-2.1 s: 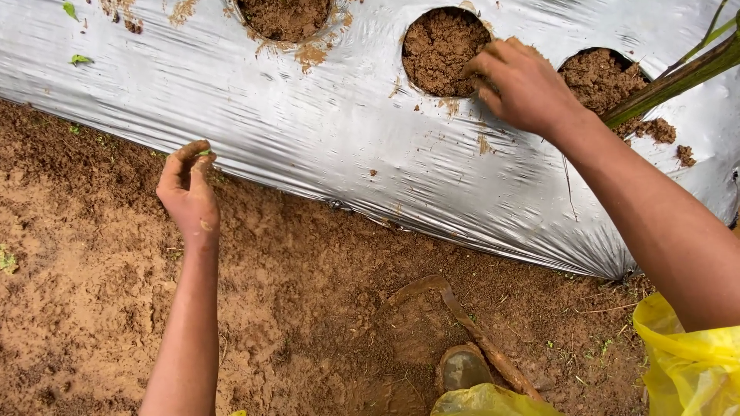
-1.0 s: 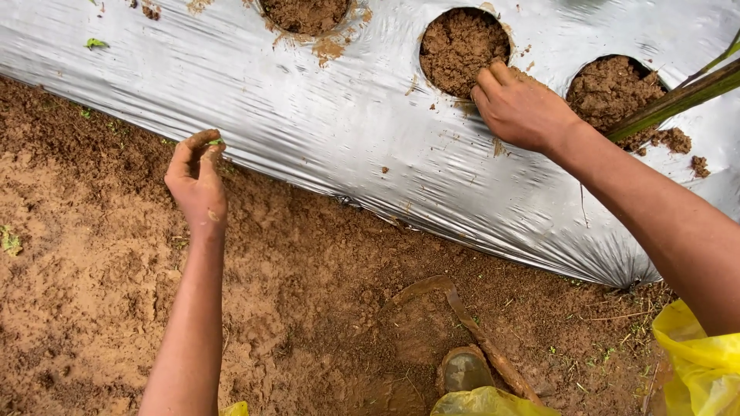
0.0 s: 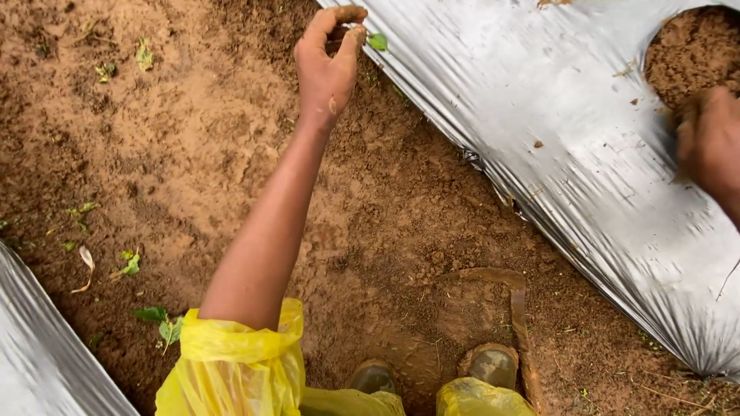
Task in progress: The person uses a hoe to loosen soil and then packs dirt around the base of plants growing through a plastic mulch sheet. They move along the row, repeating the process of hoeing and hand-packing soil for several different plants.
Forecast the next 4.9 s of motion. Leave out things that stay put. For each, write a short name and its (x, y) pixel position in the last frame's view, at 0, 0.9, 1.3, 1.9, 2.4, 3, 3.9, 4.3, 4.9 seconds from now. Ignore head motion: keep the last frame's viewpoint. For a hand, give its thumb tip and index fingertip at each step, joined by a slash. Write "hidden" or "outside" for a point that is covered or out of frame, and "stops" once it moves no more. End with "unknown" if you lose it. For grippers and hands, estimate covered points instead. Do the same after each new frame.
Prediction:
left hand: (355, 31)/(362, 13) (372, 66)/(373, 56) (367, 82)/(371, 68) (407, 125)/(408, 107) (450, 264)/(457, 231) (433, 251)/(444, 244) (406, 141)/(389, 129) (403, 143)/(389, 132) (403, 167)/(390, 133)
right hand: (689, 110)/(686, 117) (513, 202)/(484, 182) (530, 237)/(513, 203) (505, 261)/(505, 230) (473, 267)/(475, 230) (487, 269)/(478, 239) (506, 268)/(501, 246) (541, 291)/(531, 266) (530, 369)/(543, 360)

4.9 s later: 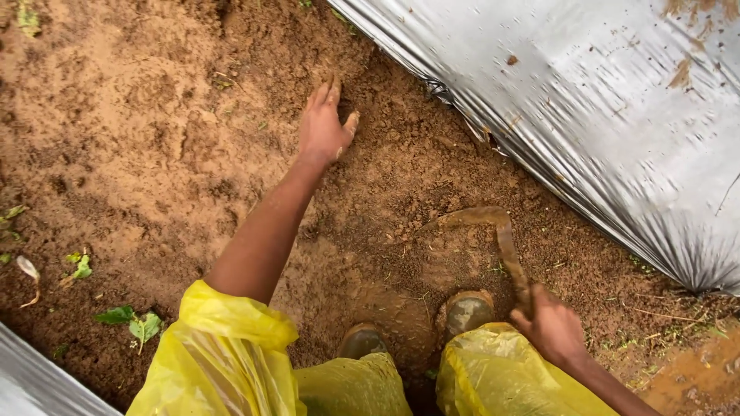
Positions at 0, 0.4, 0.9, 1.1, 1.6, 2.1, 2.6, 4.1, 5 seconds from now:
muddy sickle-shaped hoe with wooden handle: (511, 257) (469, 172) (446, 65) (406, 94) (418, 92) (391, 92) (431, 83) (468, 139) (475, 126)
left hand: (357, 116)/(336, 77) (328, 117)/(312, 97) (329, 118)/(316, 99) (326, 109)/(313, 92) (304, 101)/(296, 88) (308, 107)/(298, 87) (325, 112)/(310, 83) (322, 87)/(305, 61) (392, 128)/(379, 91)
right hand: (518, 312)/(530, 300) (492, 220)/(496, 214) (434, 141)/(434, 126) (426, 163)/(435, 132) (424, 162)/(432, 145) (413, 149)/(410, 141) (438, 155)/(435, 147) (472, 192)/(470, 192) (471, 187)/(467, 188)

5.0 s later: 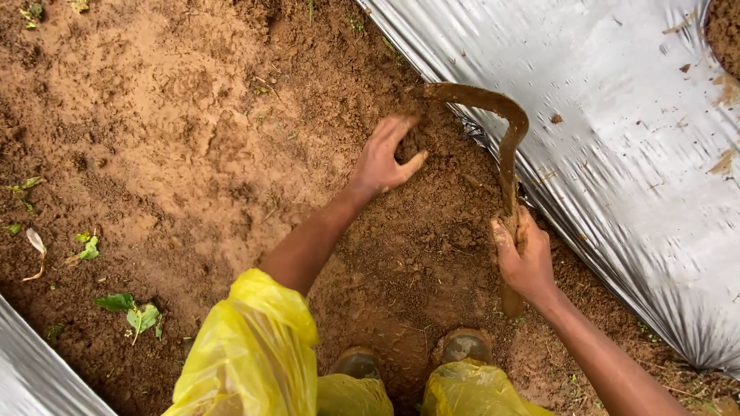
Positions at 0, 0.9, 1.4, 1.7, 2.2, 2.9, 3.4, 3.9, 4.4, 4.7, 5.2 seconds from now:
muddy sickle-shaped hoe with wooden handle: (508, 176) (517, 182) (524, 238) (563, 252) (669, 292) outside outside outside outside outside outside
handful of brown soil: (407, 146) (392, 164) (483, 23) outside outside hidden hidden hidden hidden hidden hidden
left hand: (421, 160)/(414, 122) (405, 175)/(402, 151) (513, 39)/outside outside outside outside outside outside outside outside outside
right hand: (494, 234)/(489, 233) (506, 237)/(508, 218) (517, 283)/(512, 275) (558, 308)/(563, 282) (634, 335)/(622, 335) outside outside outside outside outside outside

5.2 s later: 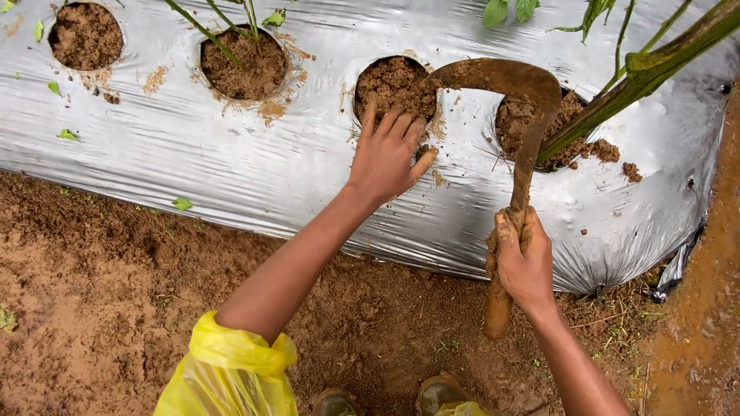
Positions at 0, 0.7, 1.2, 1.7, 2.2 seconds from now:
muddy sickle-shaped hoe with wooden handle: (523, 173) (503, 167) (507, 143) (491, 133) (496, 145)
left hand: (437, 157)/(426, 126) (383, 112)/(356, 72) (389, 129)/(379, 91) (394, 136)/(382, 102) (386, 143)/(376, 110)
right hand: (504, 223)/(494, 231) (482, 217)/(482, 226) (485, 188)/(482, 196) (483, 188)/(481, 185) (481, 192)/(484, 199)

